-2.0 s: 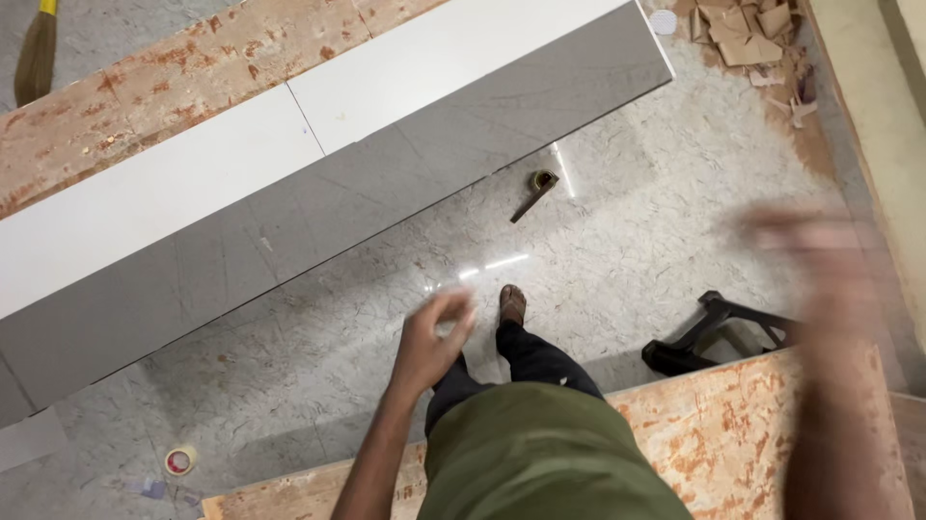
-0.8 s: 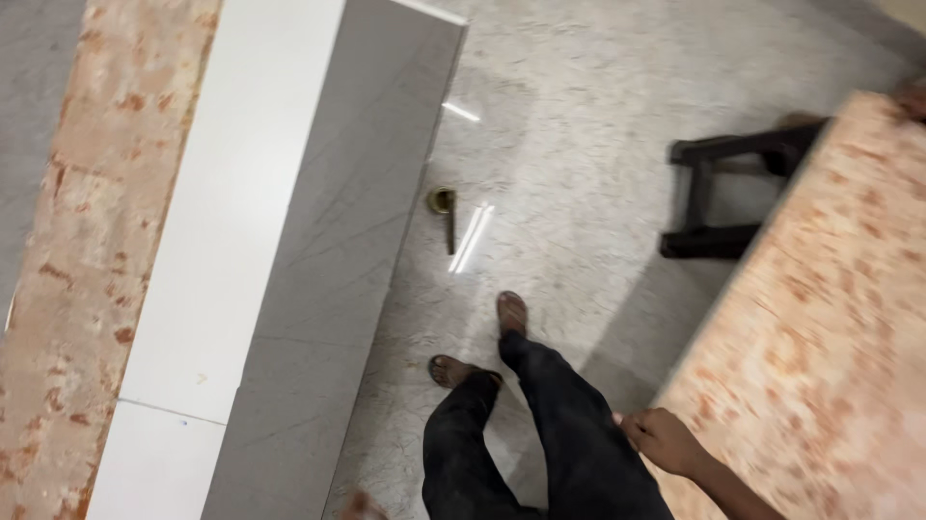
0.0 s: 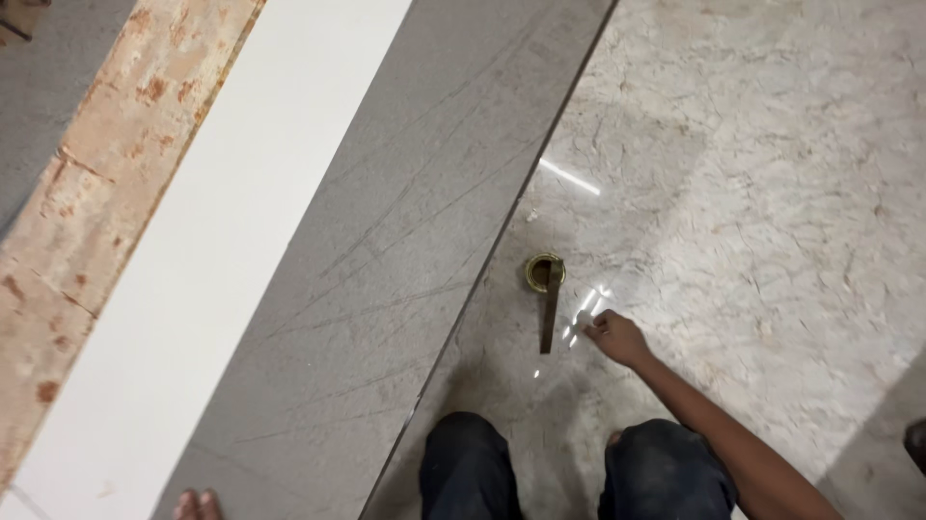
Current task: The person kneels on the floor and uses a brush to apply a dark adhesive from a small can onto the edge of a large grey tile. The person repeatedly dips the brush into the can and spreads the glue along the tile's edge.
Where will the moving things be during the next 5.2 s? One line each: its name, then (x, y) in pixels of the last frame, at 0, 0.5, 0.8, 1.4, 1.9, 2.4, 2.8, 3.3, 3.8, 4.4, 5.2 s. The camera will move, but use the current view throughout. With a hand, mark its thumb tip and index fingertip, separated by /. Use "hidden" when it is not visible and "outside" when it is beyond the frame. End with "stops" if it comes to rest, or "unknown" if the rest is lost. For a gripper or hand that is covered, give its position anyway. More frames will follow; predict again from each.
flat laminate strip used as glue spreader: (551, 308) (566, 320) (564, 298) (625, 273) (568, 261) (598, 294) (601, 305) (588, 301) (595, 309) (584, 318) (657, 153)
right hand: (582, 324)/(597, 321) (548, 311)/(566, 313) (551, 294)/(553, 297) (616, 276)/(605, 269) (550, 272)/(557, 270) (602, 295)/(602, 292) (606, 317)/(604, 310) (591, 301)/(583, 293) (591, 294)/(573, 288) (579, 299)/(565, 300) (654, 152)/(642, 132)

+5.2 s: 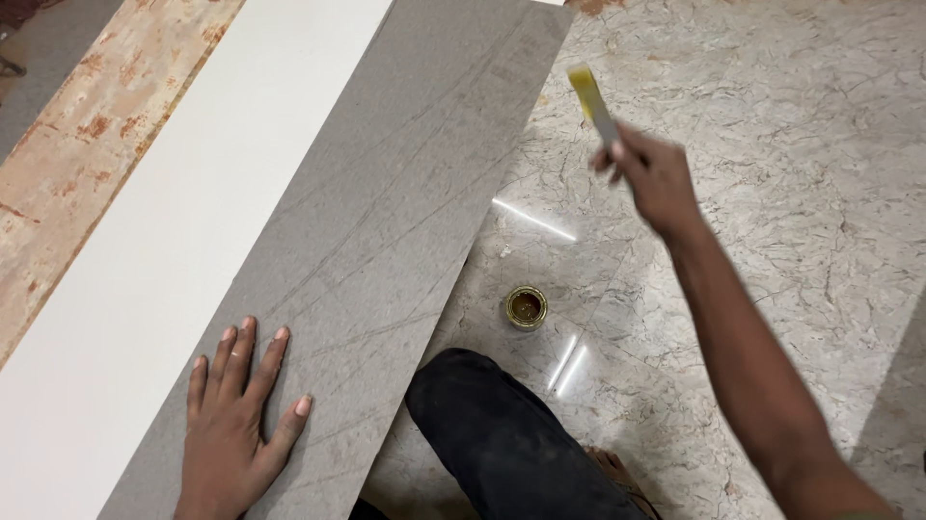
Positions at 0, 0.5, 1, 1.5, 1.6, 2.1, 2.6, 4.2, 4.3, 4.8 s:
flat laminate strip used as glue spreader: (619, 150) (641, 54) (621, 79) (642, 102) (653, 81) (675, 67) (647, 65) (704, 46) (694, 48) (685, 39)
right hand: (617, 150)/(603, 133) (641, 57)/(609, 28) (608, 73)/(583, 42) (615, 90)/(589, 80) (625, 72)/(602, 58) (628, 63)/(604, 58) (624, 49)/(624, 71) (680, 42)/(646, 48) (676, 57)/(649, 61) (642, 32)/(621, 27)

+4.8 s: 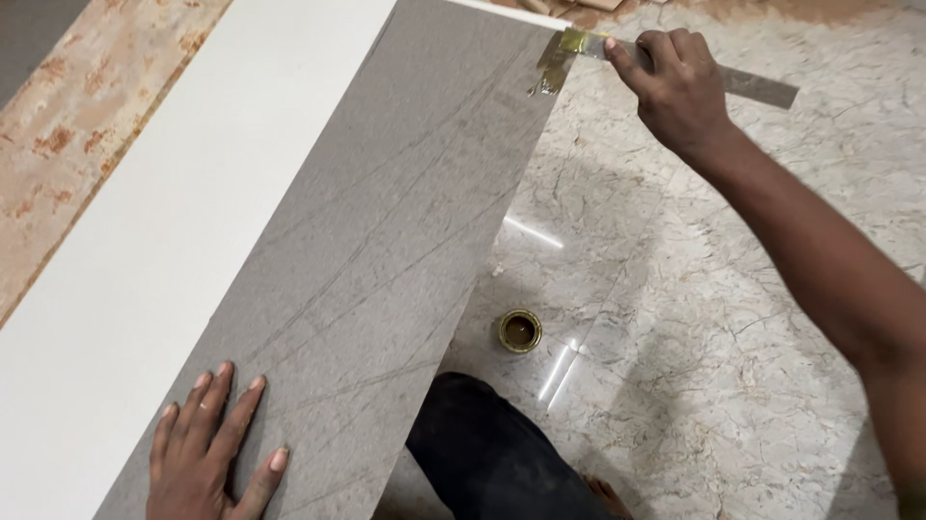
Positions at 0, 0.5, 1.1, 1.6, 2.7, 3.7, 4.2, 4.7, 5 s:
flat laminate strip used as glue spreader: (679, 69) (659, 83) (638, 38) (644, 48) (656, 40) (660, 99) (649, 80) (630, 172) (633, 151)
left hand: (279, 446)/(255, 388) (328, 361)/(310, 334) (486, 171)/(473, 121) (488, 167)/(473, 118) (492, 173)/(477, 125) (418, 141)/(421, 119) (424, 218)/(420, 193) stops
right hand: (636, 60)/(614, 53) (640, 61)/(609, 37) (636, 41)/(589, 25) (633, 56)/(588, 42) (641, 51)/(603, 33) (641, 107)/(601, 86) (625, 81)/(582, 75) (606, 171)/(559, 162) (611, 157)/(576, 132)

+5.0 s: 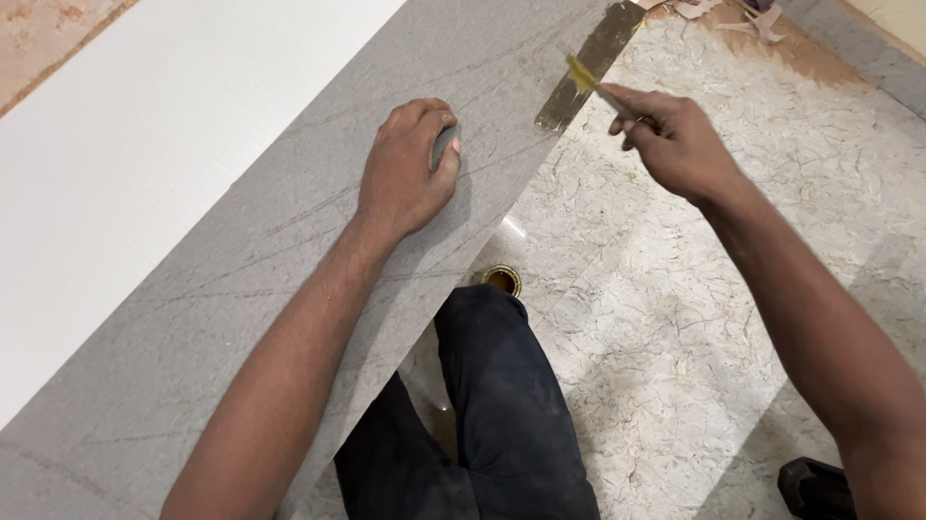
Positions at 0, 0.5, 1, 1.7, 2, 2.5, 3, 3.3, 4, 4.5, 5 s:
flat laminate strip used as glue spreader: (654, 131) (605, 235) (596, 208) (592, 179) (529, 279) (531, 287) (679, 67) (708, 22) (634, 135) (540, 257) (563, 292)
left hand: (447, 150)/(450, 128) (394, 186)/(391, 145) (393, 184)/(386, 139) (343, 170)/(350, 150) (336, 225)/(328, 168) (297, 204)/(304, 176) (306, 196)/(318, 173) (307, 188)/(318, 166) (309, 201)/(316, 171) (316, 191)/(323, 168) (316, 195)/(324, 173)
right hand: (633, 132)/(607, 101) (578, 212)/(538, 184) (577, 201)/(534, 177) (582, 174)/(540, 144) (508, 274)/(470, 244) (508, 272)/(467, 259) (643, 46)/(619, 20) outside (629, 143)/(576, 104) (504, 248)/(445, 233) (548, 267)/(494, 225)

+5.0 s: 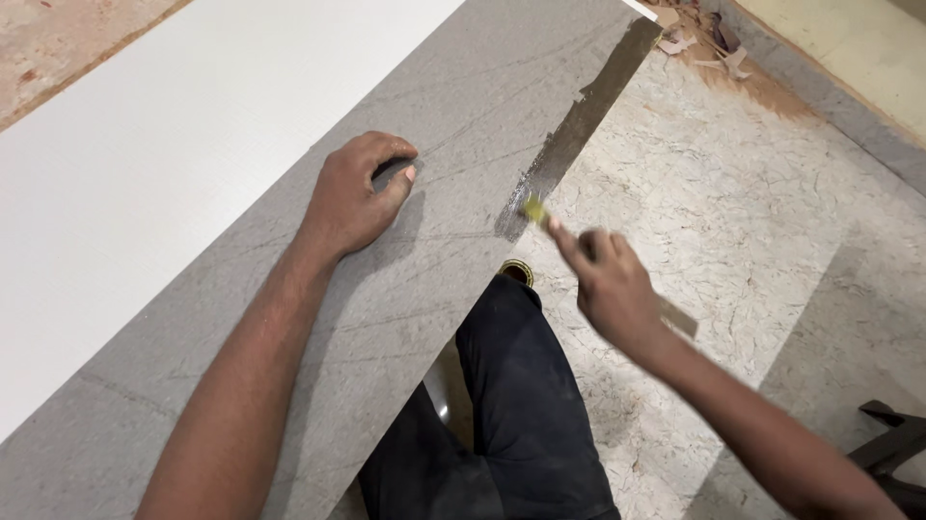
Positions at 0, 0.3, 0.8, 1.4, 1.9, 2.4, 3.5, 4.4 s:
flat laminate strip used as glue spreader: (609, 269) (606, 243) (650, 269) (581, 306) (603, 231) (576, 301) (538, 337) (510, 377)
left hand: (408, 171)/(412, 155) (407, 172)/(413, 153) (409, 167)/(418, 147) (411, 166)/(418, 150) (370, 141)/(385, 133) (337, 152)/(350, 144) (349, 198)/(355, 182) (361, 190)/(369, 168)
right hand: (594, 249)/(550, 211) (601, 248)/(585, 215) (620, 221)/(608, 235) (557, 286)/(526, 258) (567, 231)/(530, 202) (539, 298)/(499, 269) (520, 316)/(473, 279) (490, 344)/(443, 301)

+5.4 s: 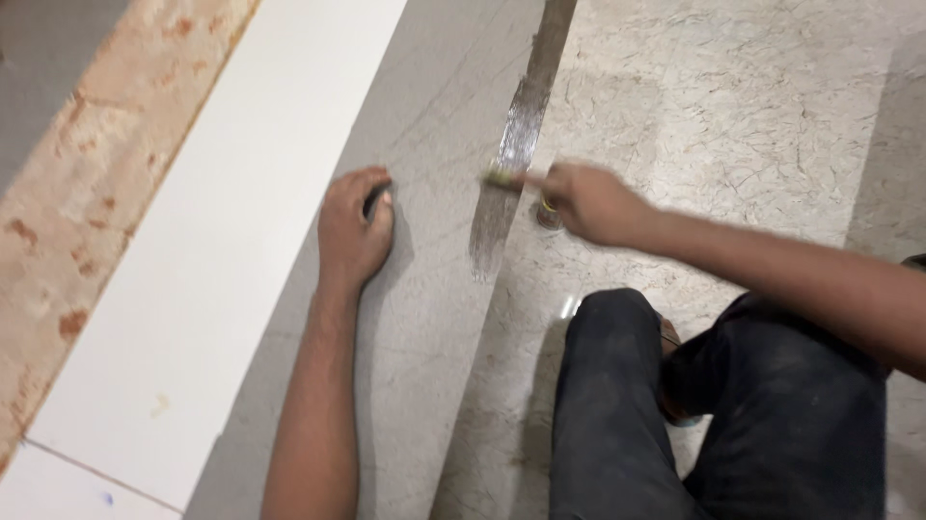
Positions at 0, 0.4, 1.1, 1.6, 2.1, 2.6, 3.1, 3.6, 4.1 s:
flat laminate strip used as glue spreader: (576, 195) (593, 164) (663, 217) (622, 174) (652, 173) (676, 215) (753, 213) (774, 200) (843, 184)
left hand: (384, 199)/(386, 179) (385, 193)/(387, 177) (392, 181)/(396, 162) (403, 178)/(408, 167) (406, 178)/(412, 165) (405, 180)/(411, 165) (395, 174)/(394, 155) (737, 186)/(746, 158) (729, 197)/(731, 182)
right hand: (548, 196)/(505, 178) (559, 179)/(520, 157) (643, 203)/(630, 193) (592, 196)/(599, 186) (627, 185)/(620, 171) (656, 210)/(645, 215) (738, 199)/(731, 198) (727, 197)/(731, 192) (744, 187)/(750, 177)

